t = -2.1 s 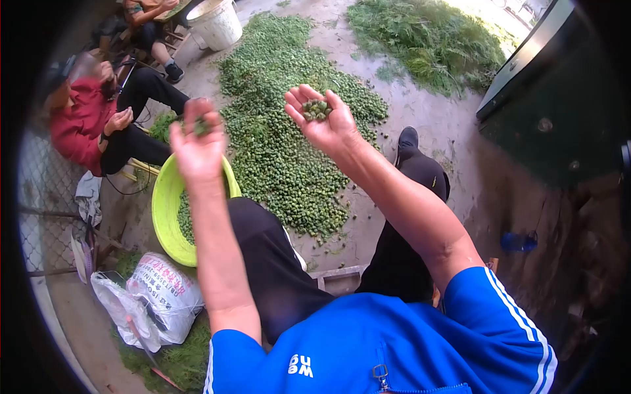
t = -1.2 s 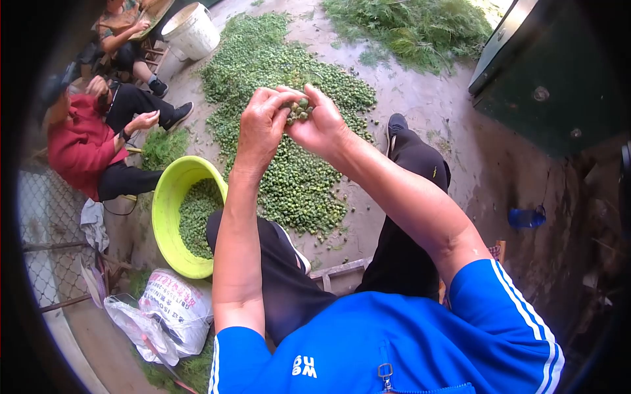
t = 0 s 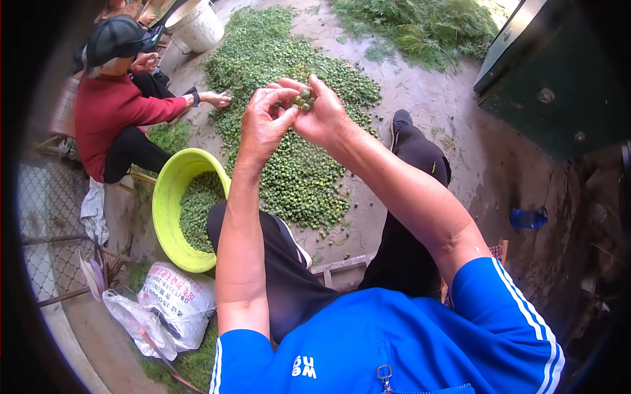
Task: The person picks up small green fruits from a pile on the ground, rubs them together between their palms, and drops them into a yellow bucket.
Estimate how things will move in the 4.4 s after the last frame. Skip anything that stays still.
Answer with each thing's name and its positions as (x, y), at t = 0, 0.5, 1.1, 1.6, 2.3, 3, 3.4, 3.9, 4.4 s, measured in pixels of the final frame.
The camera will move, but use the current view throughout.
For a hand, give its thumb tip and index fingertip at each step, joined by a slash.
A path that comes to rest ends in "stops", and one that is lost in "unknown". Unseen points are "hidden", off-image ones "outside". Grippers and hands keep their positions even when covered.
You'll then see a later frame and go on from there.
handful of small green fruits: (304, 99) (304, 109) (297, 113) (301, 103) (307, 89) (298, 104) (294, 105) (291, 110) (289, 119)
left hand: (297, 112)/(296, 94) (297, 118)/(297, 104) (274, 105)/(269, 92) (273, 109)/(267, 96) (265, 90)/(274, 85) (313, 105)/(305, 94) (294, 97)/(290, 90) (293, 95)/(291, 93) (294, 102)/(290, 97)
right hand: (313, 78)/(280, 79) (310, 87)/(285, 89) (293, 88)/(283, 99) (287, 85)/(296, 96) (336, 62)/(290, 66) (329, 69)/(293, 77) (330, 64)/(291, 73) (328, 61)/(293, 68) (317, 62)/(293, 68)

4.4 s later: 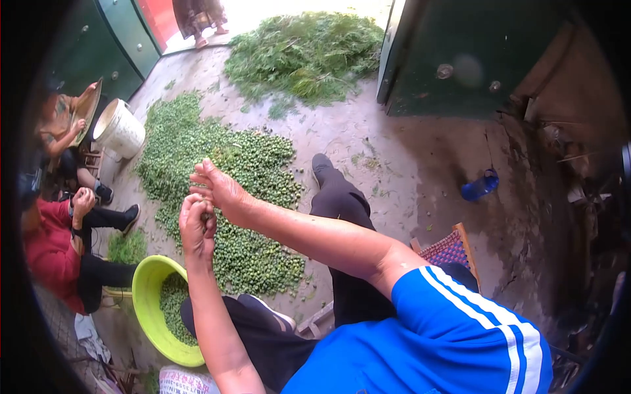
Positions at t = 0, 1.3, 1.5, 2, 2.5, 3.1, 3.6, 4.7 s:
handful of small green fruits: hidden hidden hidden hidden (212, 239) (208, 208) (201, 195) (200, 218)
left hand: (204, 201)/(200, 197) (149, 241)/(150, 236) (211, 235)/(211, 232) (256, 273)/(263, 281) (203, 238)/(205, 234) (160, 207)/(191, 213) (182, 211)/(177, 199) (177, 206)/(179, 208)
right hand: (209, 161)/(196, 169) (246, 132)/(232, 137) (247, 135)/(235, 140) (246, 146)/(234, 150) (236, 152)/(226, 158) (210, 180)/(195, 188) (210, 166)/(181, 172) (186, 198)/(184, 202)

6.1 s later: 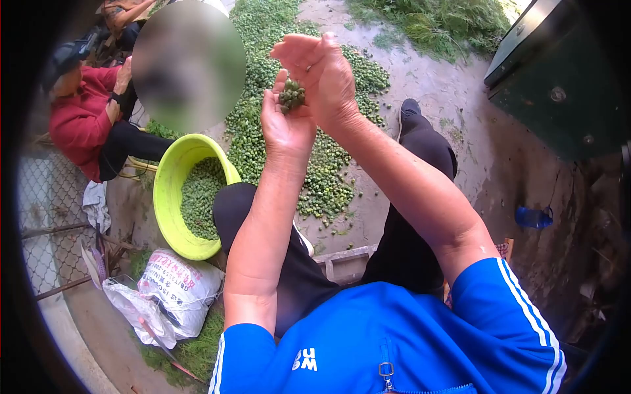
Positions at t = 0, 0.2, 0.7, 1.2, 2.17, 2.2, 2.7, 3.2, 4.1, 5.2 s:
handful of small green fruits: hidden hidden hidden hidden hidden hidden hidden hidden (292, 108) (299, 82)
left hand: (265, 94)/(287, 75) (264, 91)/(285, 68) (257, 89)/(278, 69) (165, 155)/(189, 122) (282, 171)/(284, 170) (283, 171)/(285, 171) (305, 148)/(302, 139) (315, 172)/(314, 161) (255, 84)/(276, 93) (295, 102)/(292, 100)
right hand: (329, 37)/(286, 42) (341, 30)/(328, 25) (314, 50)/(304, 48) (310, 50)/(298, 53) (348, 55)/(332, 55) (350, 55)/(334, 56) (367, 56)/(347, 56) (373, 54)/(349, 55) (304, 80)/(284, 82) (318, 55)/(284, 54)

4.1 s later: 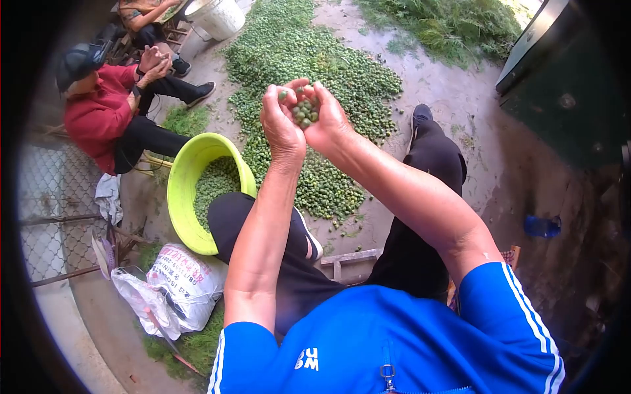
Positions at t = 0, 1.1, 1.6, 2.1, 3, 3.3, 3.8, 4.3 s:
handful of small green fruits: (304, 111) (311, 87) (313, 94) (313, 104) (310, 91) (307, 96) (303, 96) (309, 97)
left hand: (269, 87)/(289, 96) (306, 106)/(303, 103) (312, 109)/(312, 80) (312, 112)/(319, 92) (222, 98)/(231, 86) (170, 159)/(170, 149) (279, 95)/(283, 79) (258, 93)/(260, 84)
right hand: (316, 85)/(297, 86) (329, 61)/(297, 59) (329, 64)/(294, 64) (325, 73)/(291, 76) (324, 69)/(290, 69) (319, 70)/(284, 74) stops

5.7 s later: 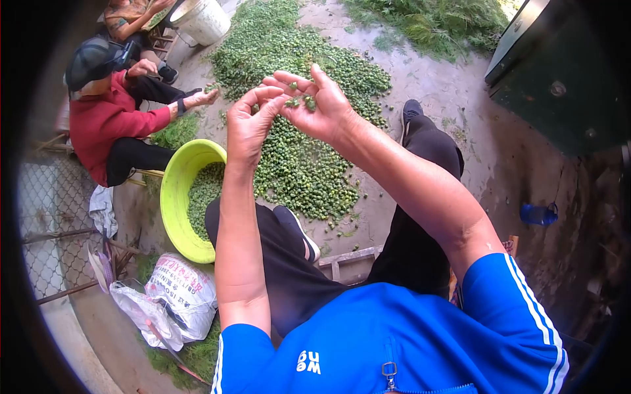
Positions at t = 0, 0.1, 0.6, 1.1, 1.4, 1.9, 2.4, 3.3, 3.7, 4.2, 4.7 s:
handful of small green fruits: (304, 98) (304, 99) (308, 98) (311, 97) (309, 104) (311, 101) (296, 104) (265, 110) (264, 111) (190, 134) hidden
left hand: (278, 99)/(280, 93) (286, 102)/(283, 95) (272, 101)/(275, 93) (273, 99)/(278, 92) (275, 95)/(276, 88) (267, 90)/(271, 89) (311, 105)/(303, 96) (262, 92)/(271, 92) (246, 94)/(269, 85) (178, 128)/(189, 115) (159, 181)/(169, 185)
right hand: (317, 68)/(276, 75) (316, 67)/(275, 74) (321, 65)/(280, 73) (321, 63)/(281, 73) (314, 69)/(275, 79) (318, 65)/(279, 75) (315, 65)/(279, 74) (325, 63)/(283, 71) (319, 77)/(302, 88) (433, 64)/(415, 67) (375, 63)/(370, 62)

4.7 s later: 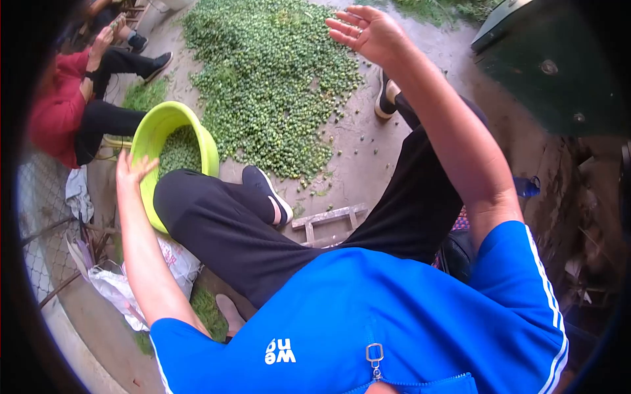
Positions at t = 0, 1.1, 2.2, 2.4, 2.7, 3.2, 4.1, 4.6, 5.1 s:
handful of small green fruits: hidden hidden (276, 35) (282, 21) (270, 25) (273, 31) (278, 35) (258, 46) (265, 47)
left hand: (123, 149)/(134, 153) (281, 140)/(277, 129) (217, 7)/outside outside (243, 13)/outside (246, 20)/(246, 12) (268, 23)/(268, 18) (237, 25)/(238, 21) (229, 24)/(230, 24)
right hand: (353, 8)/(348, 9) outside/(309, 4) (279, 12)/(266, 12) outside (279, 2)/outside (284, 6)/(248, 3) (285, 8)/(255, 7) (247, 19)/(242, 23) (253, 23)/(249, 26)

